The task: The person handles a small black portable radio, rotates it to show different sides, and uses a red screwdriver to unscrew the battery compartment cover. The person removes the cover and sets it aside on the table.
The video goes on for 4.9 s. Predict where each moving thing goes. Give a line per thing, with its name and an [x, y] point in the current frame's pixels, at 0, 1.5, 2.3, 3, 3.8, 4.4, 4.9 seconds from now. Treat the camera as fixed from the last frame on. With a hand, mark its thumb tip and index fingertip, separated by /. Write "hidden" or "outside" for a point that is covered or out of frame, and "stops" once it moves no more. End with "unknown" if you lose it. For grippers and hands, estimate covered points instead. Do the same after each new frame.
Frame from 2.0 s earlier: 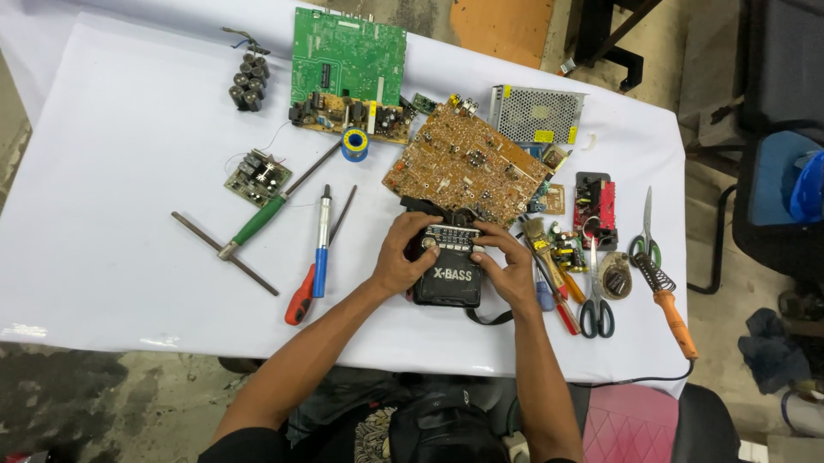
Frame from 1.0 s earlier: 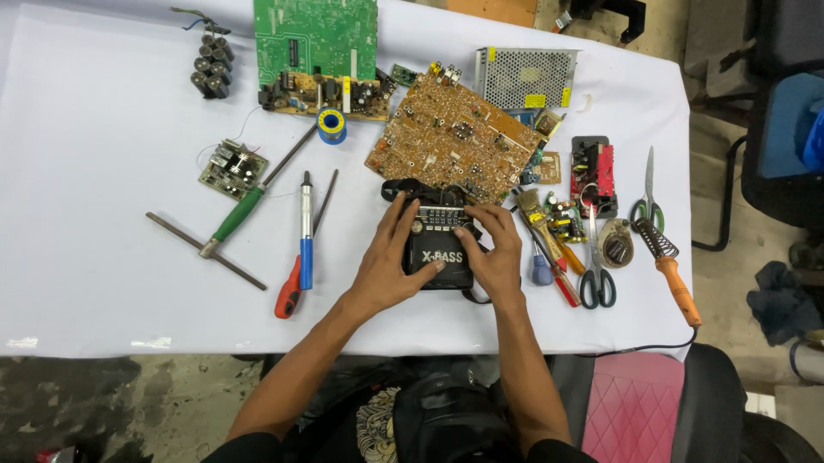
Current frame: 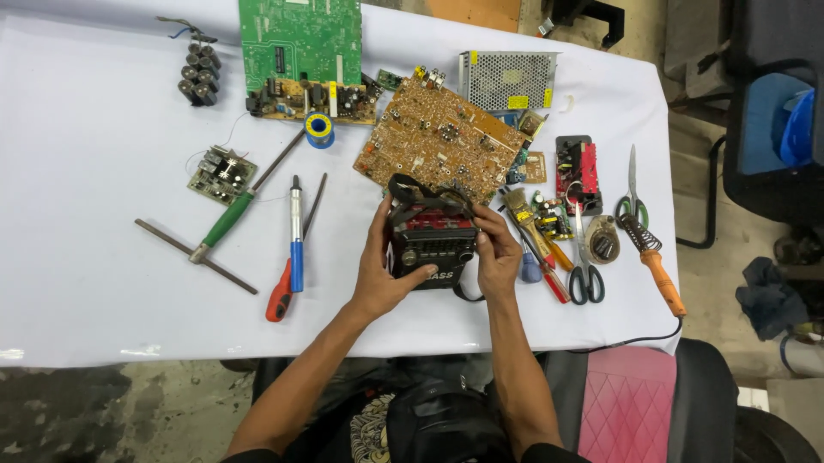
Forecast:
black portable radio: [433, 244] [439, 269] [445, 264] [390, 239] [392, 219] stops
left hand: [440, 267]/[387, 195] [441, 301]/[421, 236] [434, 292]/[417, 230] [410, 285]/[363, 193] [354, 201]/[376, 195] stops
right hand: [479, 233]/[474, 221] [475, 271]/[452, 254] [463, 280]/[465, 236] [443, 291]/[457, 243] [408, 245]/[420, 200] [410, 234]/[420, 198] [411, 248]/[428, 206]

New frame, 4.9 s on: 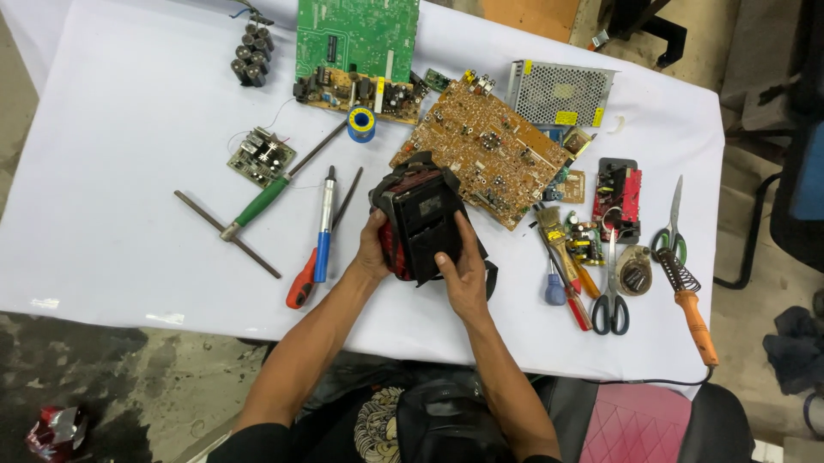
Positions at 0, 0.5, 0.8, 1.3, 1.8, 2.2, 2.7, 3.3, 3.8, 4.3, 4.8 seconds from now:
black battery cover: [435, 242] [433, 251] [425, 275] [489, 265] [506, 264] [509, 265] [466, 265] [489, 255] stops
stubby blue screwdriver: [555, 288] [555, 288] [555, 288] [555, 288] [555, 288] [555, 288] [555, 288] hidden hidden [568, 282] [536, 235]
left hand: [386, 197]/[404, 200] [388, 198]/[406, 205] [383, 196]/[405, 202] [369, 194]/[420, 191] [378, 189]/[425, 190] [381, 190]/[426, 193] [377, 196]/[419, 198] [382, 191]/[418, 200] [399, 189]/[424, 201] [388, 190]/[423, 198] [383, 194]/[422, 197]
right hand: [436, 252]/[458, 211] [405, 287]/[416, 238] [409, 291]/[412, 256] [464, 279]/[499, 233] [490, 287]/[513, 247] [495, 282]/[516, 243] [451, 290]/[462, 246] [501, 269]/[500, 233] [523, 272]/[517, 250] [562, 320]/[585, 294] [568, 302]/[577, 293]

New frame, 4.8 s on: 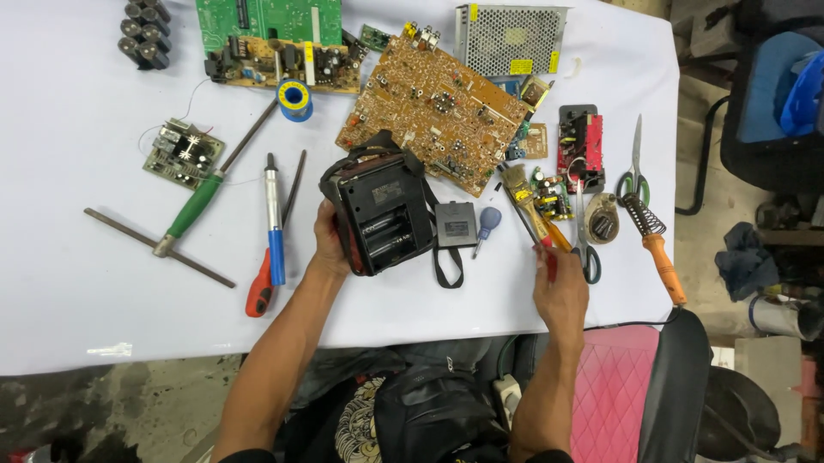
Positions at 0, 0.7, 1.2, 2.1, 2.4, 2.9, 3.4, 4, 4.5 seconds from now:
red-handled screwdriver: [541, 244] [520, 233] [526, 255] [520, 275] [520, 277] [502, 255] [487, 233] [481, 239] [480, 239]
left hand: [329, 186]/[374, 182] [330, 187]/[378, 186] [321, 186]/[369, 184] [339, 191]/[380, 179] [346, 192]/[383, 177] [345, 191]/[377, 178] [330, 181]/[358, 180] [338, 185]/[364, 185] [343, 178]/[373, 179]
right hand: [540, 262]/[547, 252] [504, 232]/[498, 226] [519, 268]/[534, 251] [522, 290]/[518, 272] [521, 294]/[519, 276] [504, 267]/[522, 231] [493, 236]/[562, 203] [510, 247]/[569, 223] [522, 253]/[569, 229]

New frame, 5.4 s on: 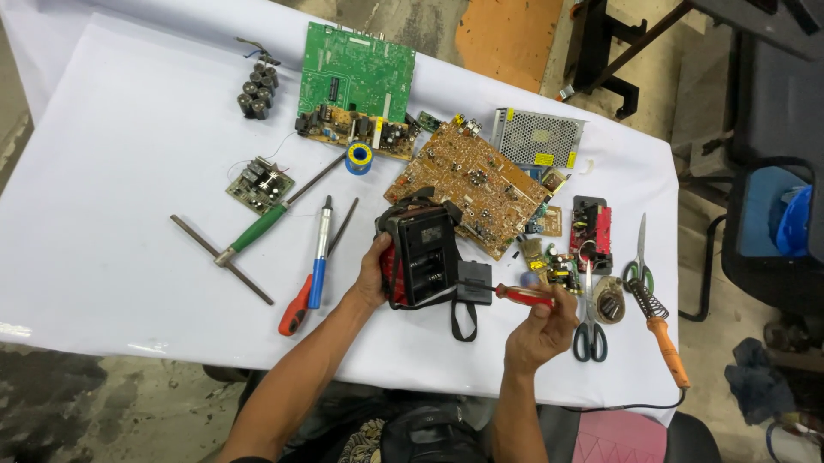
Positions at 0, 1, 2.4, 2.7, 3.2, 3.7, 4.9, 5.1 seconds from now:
black portable radio: [421, 256] [426, 257] [445, 251] stops
red-handled screwdriver: [503, 291] [504, 307] [512, 312] [514, 311] [516, 310] [562, 330] [552, 258] [555, 254]
left hand: [396, 218]/[421, 225] [398, 222]/[431, 230] [422, 222]/[442, 225] [430, 216]/[454, 222] [421, 220]/[439, 222] stops
right hand: [545, 309]/[559, 292] [530, 332]/[564, 310] [521, 331]/[578, 334] [527, 333]/[585, 331] [528, 329]/[582, 325] [575, 347]/[638, 362] [564, 271]/[619, 279] [565, 265]/[624, 270]

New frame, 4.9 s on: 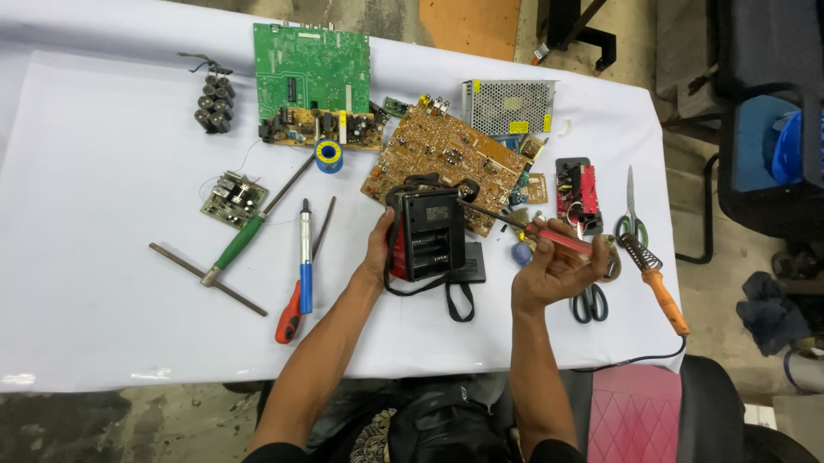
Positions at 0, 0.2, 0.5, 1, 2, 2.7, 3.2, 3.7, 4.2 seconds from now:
red-handled screwdriver: [533, 229] [535, 224] [527, 209] [504, 198] stops
right hand: [547, 240]/[602, 240] [547, 234]/[605, 231] [531, 213]/[583, 200] [530, 205]/[560, 171] [541, 201]/[566, 164] [534, 202]/[551, 180] [532, 212]/[551, 183] [528, 220]/[551, 181] [530, 211]/[556, 179]

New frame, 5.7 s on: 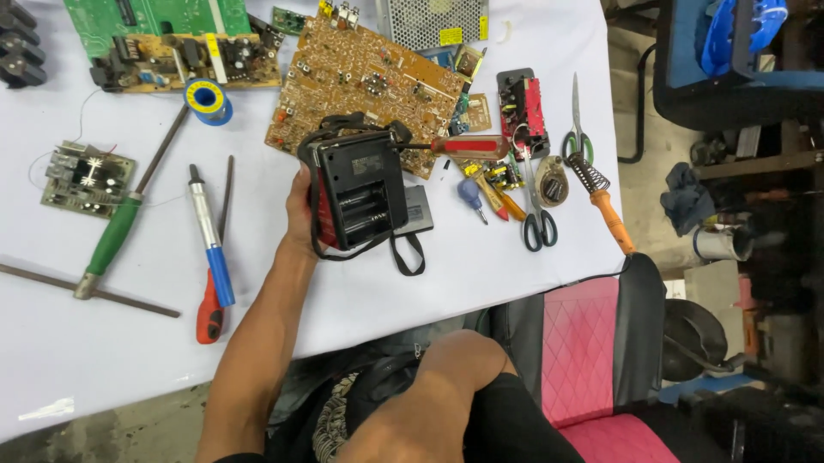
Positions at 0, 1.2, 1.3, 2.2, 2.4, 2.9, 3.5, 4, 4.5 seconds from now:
red-handled screwdriver: [442, 147] [435, 141] [440, 143] [440, 144] [442, 143] [450, 141] [433, 153] [422, 154] [381, 145]

